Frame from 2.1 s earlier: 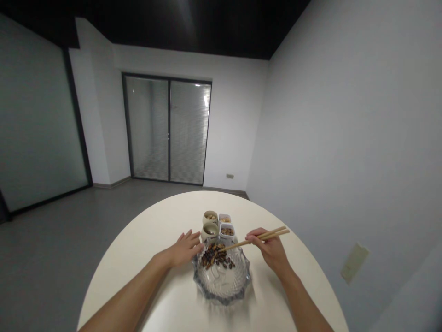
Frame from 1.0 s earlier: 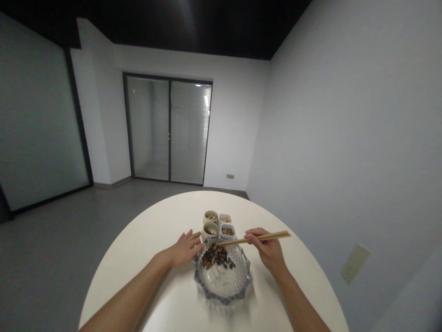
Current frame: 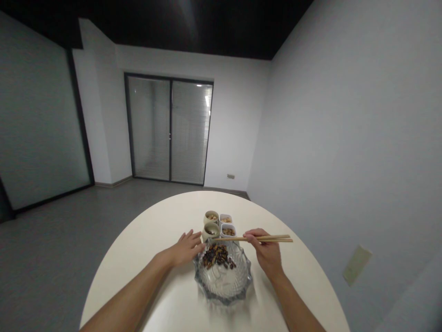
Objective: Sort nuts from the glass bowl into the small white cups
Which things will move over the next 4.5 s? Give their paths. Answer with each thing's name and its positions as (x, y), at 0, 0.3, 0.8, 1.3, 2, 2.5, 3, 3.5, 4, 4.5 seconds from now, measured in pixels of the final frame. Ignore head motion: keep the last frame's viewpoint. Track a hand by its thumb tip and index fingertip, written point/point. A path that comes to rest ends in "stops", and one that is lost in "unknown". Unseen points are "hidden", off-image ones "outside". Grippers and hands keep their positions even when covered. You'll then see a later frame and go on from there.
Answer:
pair of wooden chopsticks: (252, 239) (248, 241) (246, 243) (252, 241) (250, 241) (245, 249) (246, 248) (257, 241) (261, 244) (252, 246)
right hand: (246, 233)/(245, 235) (241, 235)/(241, 239) (238, 239)/(237, 239) (243, 235)/(242, 235) (241, 236)/(240, 231) (237, 245)/(239, 248) (235, 247)/(238, 251) (249, 234)/(250, 243) (251, 234)/(257, 251) (244, 241)/(245, 249)

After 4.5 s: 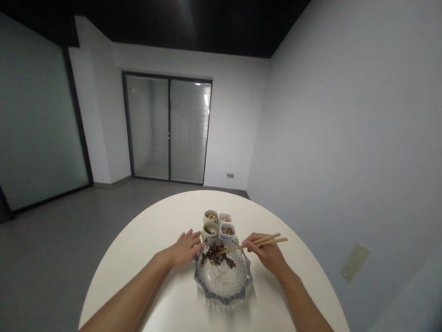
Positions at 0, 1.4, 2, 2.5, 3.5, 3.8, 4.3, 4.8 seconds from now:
pair of wooden chopsticks: (252, 245) (261, 238) (263, 236) (255, 243) (251, 242) (258, 239) (260, 236) (257, 240)
small brown nut: hidden hidden hidden hidden (214, 251) (221, 241) (228, 234) hidden
right hand: (243, 240)/(245, 248) (253, 230)/(255, 244) (254, 228)/(256, 240) (247, 235)/(251, 245) (244, 236)/(244, 245) (250, 232)/(249, 240) (251, 228)/(250, 237) (250, 232)/(251, 242)

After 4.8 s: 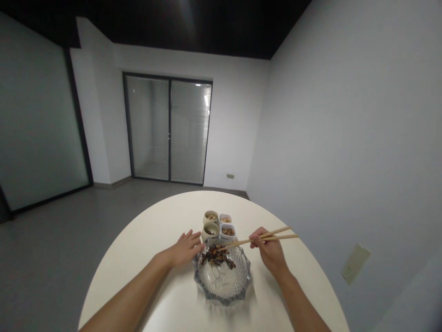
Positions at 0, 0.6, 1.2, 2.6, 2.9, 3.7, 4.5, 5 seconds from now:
pair of wooden chopsticks: (258, 240) (249, 247) (252, 243) (256, 236) (250, 240) (247, 240) (252, 239) (251, 237)
small dark seed: hidden hidden hidden hidden hidden (213, 247) (215, 240) (215, 232)
right hand: (251, 232)/(251, 242) (243, 239)/(246, 250) (246, 235)/(248, 246) (246, 231)/(247, 237) (242, 234)/(244, 241) (240, 234)/(241, 241) (244, 233)/(244, 244) (243, 232)/(242, 238)

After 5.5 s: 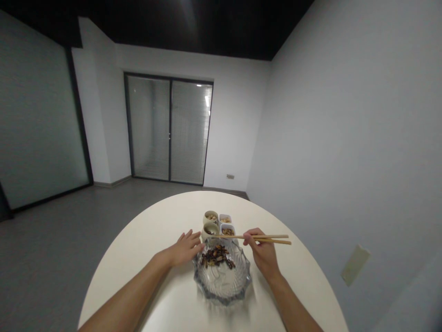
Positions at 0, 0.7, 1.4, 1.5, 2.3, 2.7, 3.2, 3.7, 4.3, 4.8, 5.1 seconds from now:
pair of wooden chopsticks: (252, 238) (240, 248) (243, 245) (245, 244) (253, 239) (257, 239) (264, 235) (262, 234) (248, 241) stops
small brown nut: hidden hidden hidden hidden (220, 248) (223, 245) (228, 230) hidden hidden hidden hidden
right hand: (244, 232)/(244, 239) (233, 244)/(235, 250) (236, 240)/(239, 250) (239, 237)/(241, 247) (248, 233)/(250, 243) (249, 231)/(251, 242) (255, 227)/(255, 236) (254, 227)/(253, 234) (242, 234)/(243, 241) stops

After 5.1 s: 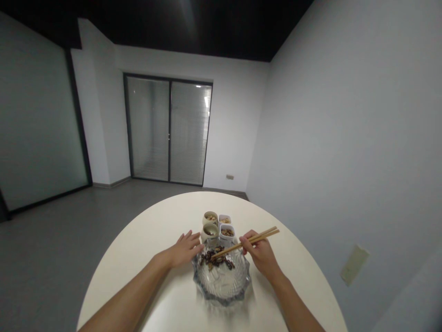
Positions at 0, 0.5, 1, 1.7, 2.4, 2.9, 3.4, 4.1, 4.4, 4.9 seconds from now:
pair of wooden chopsticks: (246, 243) (252, 239) (262, 235) (258, 235) (251, 240) (247, 244) (248, 242) (249, 241) (250, 241) (255, 243)
small brown nut: (213, 256) (217, 247) (228, 229) hidden hidden hidden hidden hidden hidden hidden
right hand: (240, 236)/(242, 245) (248, 232)/(249, 242) (253, 228)/(252, 236) (249, 228)/(248, 236) (245, 234)/(245, 242) (238, 240)/(239, 248) (241, 237)/(241, 245) (242, 237)/(241, 245) (243, 235)/(243, 244) (244, 241)/(247, 244)

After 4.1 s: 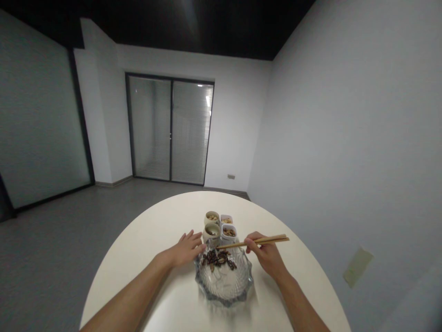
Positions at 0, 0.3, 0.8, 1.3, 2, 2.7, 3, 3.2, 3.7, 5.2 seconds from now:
small dark seed: hidden hidden hidden hidden hidden hidden hidden (219, 255) (215, 241) hidden
right hand: (246, 238)/(245, 246) (247, 236)/(246, 245) (248, 242)/(250, 246) (244, 244)/(245, 246) (245, 240)/(246, 243) (242, 242)/(242, 242) (241, 242)/(241, 243) (242, 241)/(241, 241) (245, 236)/(244, 237) (240, 239)/(241, 241)

